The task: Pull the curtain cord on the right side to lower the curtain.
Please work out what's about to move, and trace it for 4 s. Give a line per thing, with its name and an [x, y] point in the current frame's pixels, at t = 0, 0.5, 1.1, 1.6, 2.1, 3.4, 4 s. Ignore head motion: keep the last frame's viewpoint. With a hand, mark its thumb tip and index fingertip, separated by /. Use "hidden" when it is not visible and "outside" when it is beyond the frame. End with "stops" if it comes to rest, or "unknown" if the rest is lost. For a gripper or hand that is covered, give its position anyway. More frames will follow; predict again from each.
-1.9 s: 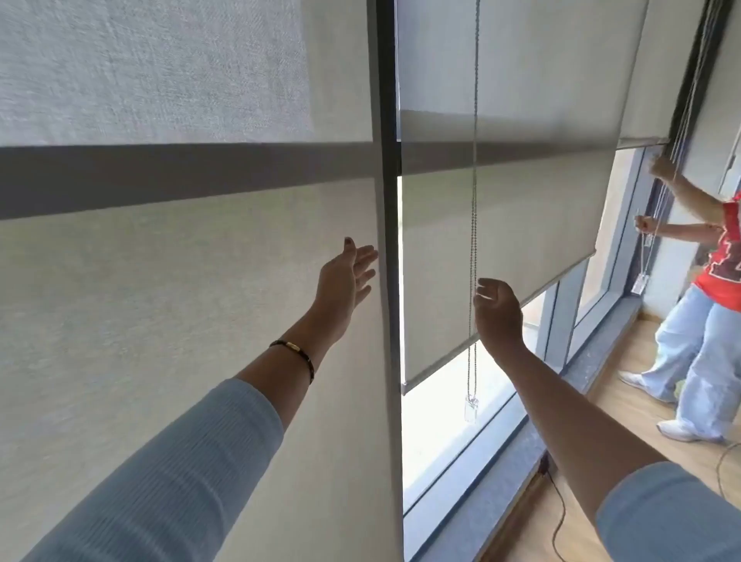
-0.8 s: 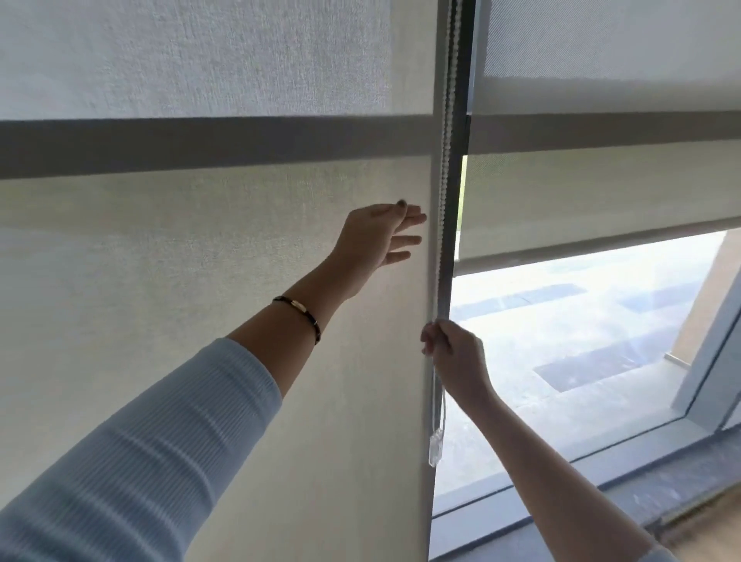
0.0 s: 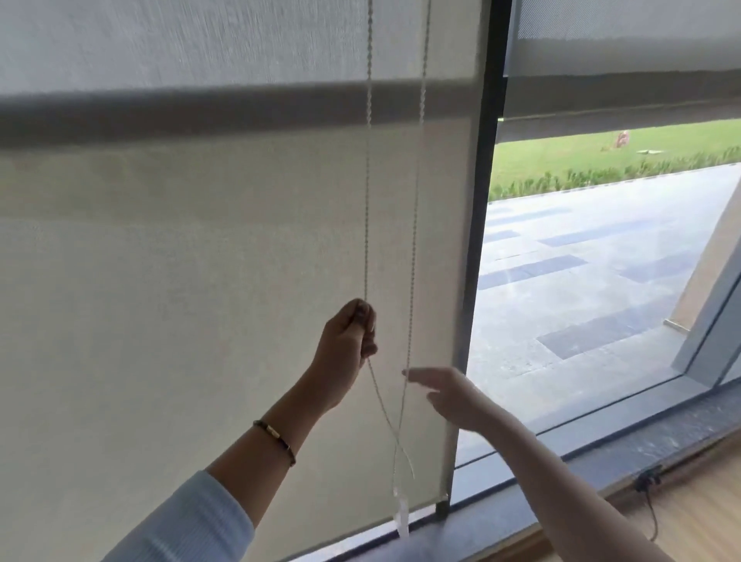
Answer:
gray roller blind: [232, 267] [214, 245] [185, 229] [169, 178] [173, 170] [152, 158] [154, 159]
white beaded cord loop: [367, 267] [364, 239] [371, 219] [383, 168] [360, 162] [377, 174] [362, 173]
left hand: [364, 325]/[368, 331] [359, 363]/[365, 378] [363, 356]/[369, 373] outside [359, 179]/[360, 179] [346, 272]/[365, 257] [362, 70]/[368, 81]
right hand: [438, 399]/[406, 375] [426, 6]/outside [374, 3]/[339, 29] [382, 131]/[363, 149] [377, 333]/[376, 348] [376, 221]/[369, 267] [365, 345]/[369, 380]

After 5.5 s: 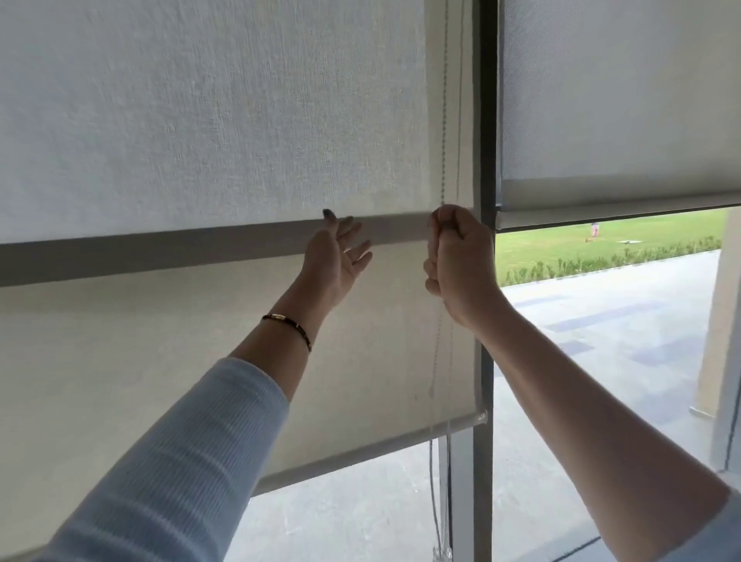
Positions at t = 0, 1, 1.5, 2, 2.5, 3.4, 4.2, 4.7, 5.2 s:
gray roller blind: [237, 243] [238, 202] [226, 183] [229, 163] [248, 146] [237, 133] [222, 123] [218, 120] [217, 119]
white beaded cord loop: [441, 278] [417, 278] [443, 274] [443, 271] [432, 273] [423, 281] [412, 281] [412, 285] [413, 288]
left hand: [328, 214]/[357, 223] [414, 274]/[417, 289] [437, 345]/[445, 366] [398, 211]/[432, 222] [435, 238]/[441, 249] [426, 275]/[430, 293] [416, 303]/[419, 322] [414, 307]/[419, 328] [417, 327]/[420, 342]
right hand: [441, 233]/[431, 232] [464, 263]/[440, 239] [441, 185]/[437, 201] [443, 275]/[434, 287] [432, 337]/[431, 369] [428, 377]/[427, 406] [419, 404]/[417, 434] [418, 408]/[416, 438] [416, 420]/[414, 450]

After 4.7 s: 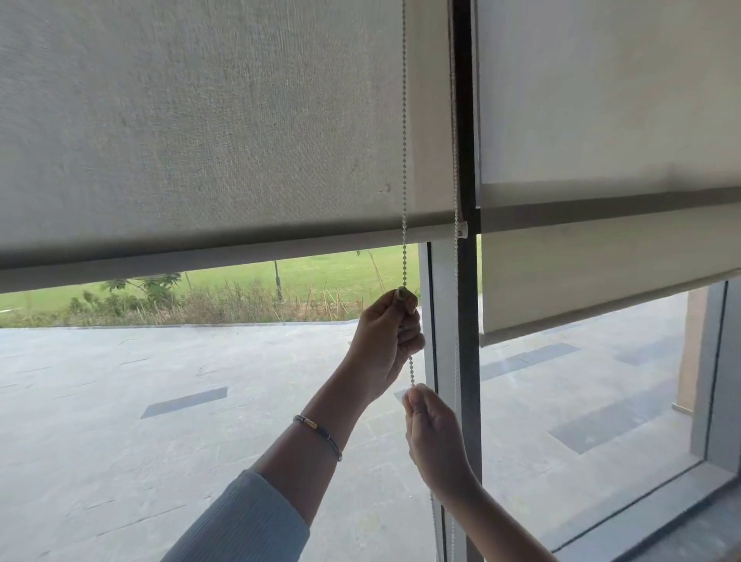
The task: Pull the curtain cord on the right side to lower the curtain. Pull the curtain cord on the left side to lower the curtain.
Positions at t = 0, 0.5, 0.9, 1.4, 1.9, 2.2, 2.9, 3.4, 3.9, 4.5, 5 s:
gray roller blind: [226, 130] [226, 129] [226, 126] [238, 142] [229, 146] [223, 132] outside outside outside hidden hidden
white beaded cord loop: [404, 278] [405, 280] [390, 275] [388, 286] [388, 292] [387, 279] hidden hidden hidden hidden hidden
left hand: [407, 298]/[412, 315] [409, 316]/[413, 327] [391, 295]/[403, 311] [391, 295]/[404, 313] [387, 277]/[400, 291] [391, 279]/[409, 284] outside unknown
right hand: [413, 393]/[412, 420] [411, 403]/[410, 431] [454, 359]/[444, 361] [469, 294]/[455, 306] [459, 319]/[449, 331] [449, 303]/[446, 300] outside/[3, 275] outside unknown

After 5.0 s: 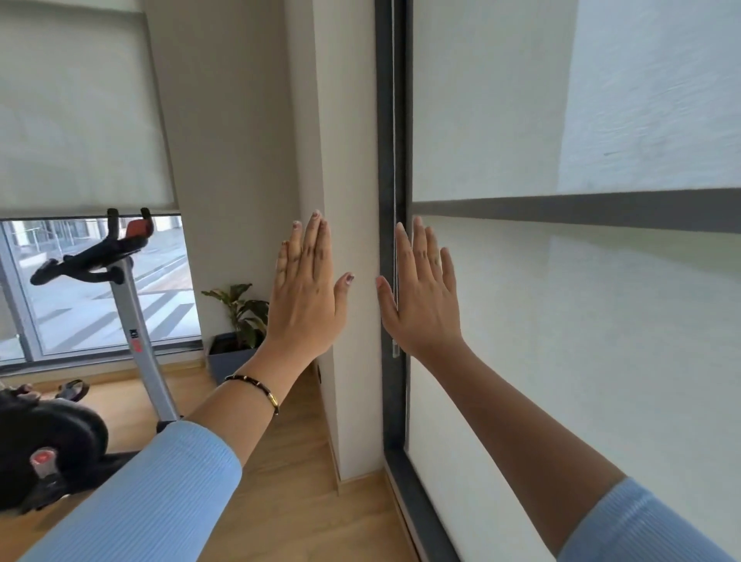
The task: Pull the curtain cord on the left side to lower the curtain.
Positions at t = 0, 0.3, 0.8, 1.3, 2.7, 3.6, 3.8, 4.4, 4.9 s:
gray roller blind: [573, 278] [573, 278] [573, 278] [573, 278] [369, 241] [338, 230] [333, 230] [339, 230] [330, 229]
white beaded cord loop: [395, 180] [395, 180] [395, 180] [395, 180] [388, 241] [401, 240] [446, 253] [412, 242] [398, 241]
left hand: [348, 270]/[321, 221] [337, 240]/[319, 208] [330, 236]/[320, 214] [345, 230]/[350, 229] [338, 185]/[335, 198] [354, 219]/[359, 219] [345, 200]/[348, 198] [329, 181]/[323, 195] [329, 223]/[327, 236]
right hand: [381, 274]/[402, 228] [366, 246]/[379, 216] [357, 242]/[366, 225] [384, 242]/[387, 238] [345, 277]/[336, 272] [339, 221]/[326, 228] [337, 220]/[331, 233] [360, 275]/[344, 282] [358, 245]/[354, 260]

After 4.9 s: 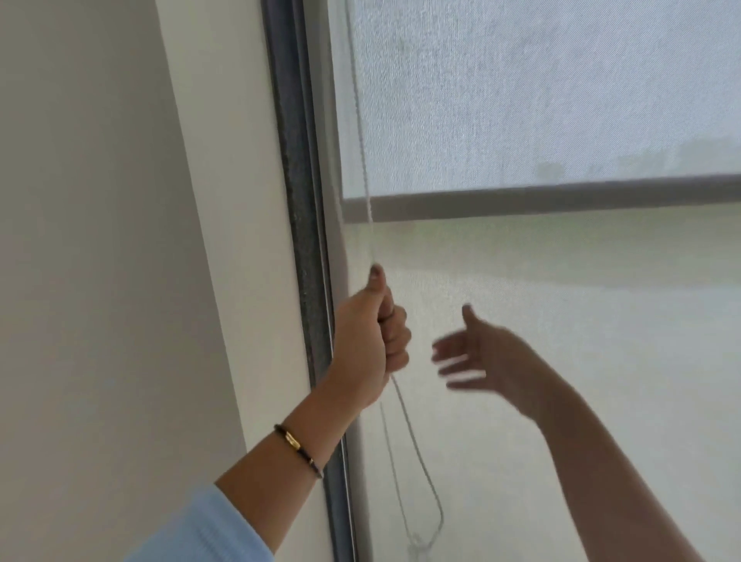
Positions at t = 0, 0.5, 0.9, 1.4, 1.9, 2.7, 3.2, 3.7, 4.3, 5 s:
gray roller blind: [538, 278] [536, 278] [527, 274] [526, 256] [514, 255] [522, 200] [527, 155] [531, 125] [530, 109] [536, 94]
white beaded cord loop: [376, 278] [391, 279] [373, 277] [352, 282] [364, 291] [402, 277] [366, 270] [355, 270] [367, 277] [355, 266]
left hand: [378, 266]/[374, 318] [401, 402]/[385, 450] [359, 339]/[389, 361] [316, 71]/[359, 106] [339, 142]/[336, 189] [434, 455]/[423, 506] [328, 188]/[388, 212] [338, 91]/[334, 140] [338, 164]/[334, 219] [348, 206]/[341, 258]
right hand: [461, 307]/[433, 354] [386, 113]/[388, 174] [373, 244]/[374, 300] [362, 450]/[382, 497] [386, 380]/[369, 379] [392, 87]/[373, 114] [376, 355]/[372, 383] [368, 461]/[373, 492] [381, 333]/[351, 348] [367, 332]/[352, 341]

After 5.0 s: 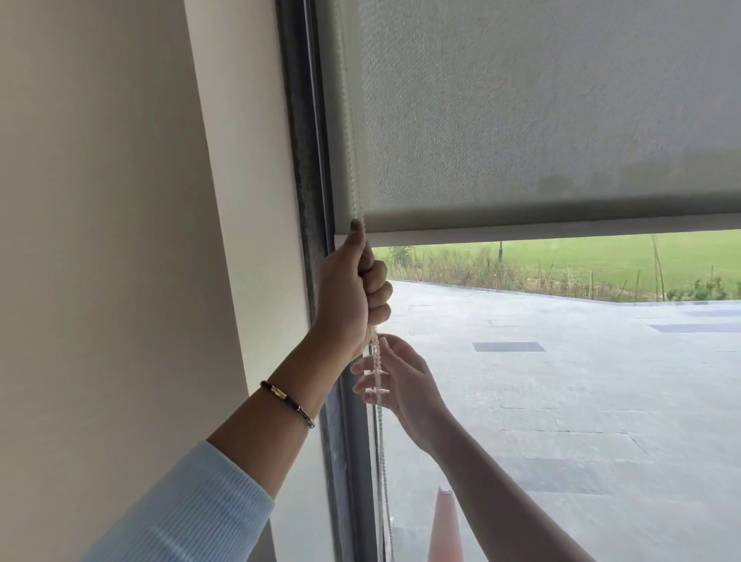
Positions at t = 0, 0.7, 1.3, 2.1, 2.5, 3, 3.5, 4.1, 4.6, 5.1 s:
gray roller blind: [535, 119] [526, 117] [521, 117] [518, 120] [525, 116] [532, 113] [544, 102] [553, 101] [559, 94] [553, 97]
white beaded cord loop: [366, 278] [364, 278] [360, 277] [368, 278] [373, 277] [374, 276] [383, 275] [384, 276] [380, 273] [365, 275]
left hand: [360, 222]/[353, 270] [353, 240]/[353, 292] [348, 254]/[347, 302] [359, 240]/[358, 287] [366, 231]/[363, 279] [366, 227]/[362, 277] [375, 220]/[367, 273] [375, 206]/[367, 261] [372, 228]/[371, 285] [354, 235]/[357, 292]
right hand: [375, 341]/[361, 350] [386, 338]/[373, 358] [389, 338]/[380, 360] [390, 346]/[383, 370] [393, 351]/[382, 369] [395, 357]/[383, 372] [398, 358]/[386, 378] [395, 369]/[383, 387] [401, 354]/[393, 378] [410, 346]/[394, 364]

